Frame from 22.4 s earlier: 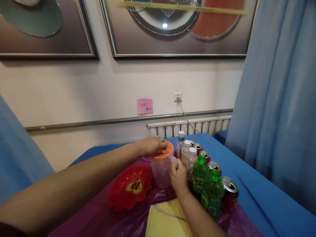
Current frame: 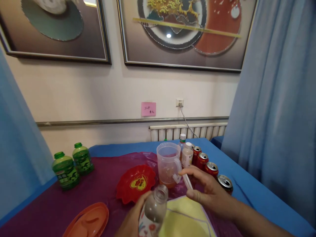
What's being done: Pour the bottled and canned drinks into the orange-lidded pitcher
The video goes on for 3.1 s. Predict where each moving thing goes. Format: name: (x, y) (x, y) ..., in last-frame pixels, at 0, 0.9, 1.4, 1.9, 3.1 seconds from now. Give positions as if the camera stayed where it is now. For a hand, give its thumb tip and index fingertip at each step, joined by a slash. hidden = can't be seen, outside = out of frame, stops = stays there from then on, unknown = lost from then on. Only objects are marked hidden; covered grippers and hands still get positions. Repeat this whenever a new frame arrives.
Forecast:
clear bottle with red-patterned label: (152, 214) (152, 141) (156, 132) (165, 134) (147, 191)
white bottle cap: (188, 183) (189, 202) (189, 202) (190, 203) (170, 169)
left hand: (155, 228)/(155, 191) (147, 146)/(156, 140) (156, 137)/(162, 137) (169, 141)/(169, 143) (151, 209)/(159, 177)
right hand: (185, 196)/(177, 180) (188, 208)/(183, 202) (188, 208)/(183, 195) (189, 211)/(184, 199) (170, 176)/(166, 162)

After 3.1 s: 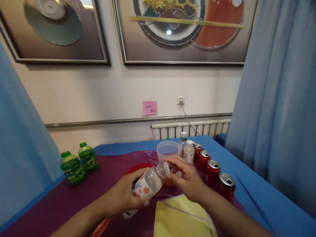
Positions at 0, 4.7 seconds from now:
clear bottle with red-patterned label: (144, 188) (81, 185)
clear bottle with white and yellow label: (189, 153) (149, 197)
white bottle cap: (167, 168) (51, 168)
white bottle cap: (190, 143) (187, 184)
left hand: (148, 206)/(157, 175) (150, 217)/(149, 186)
right hand: (166, 174)/(163, 161) (182, 196)/(177, 181)

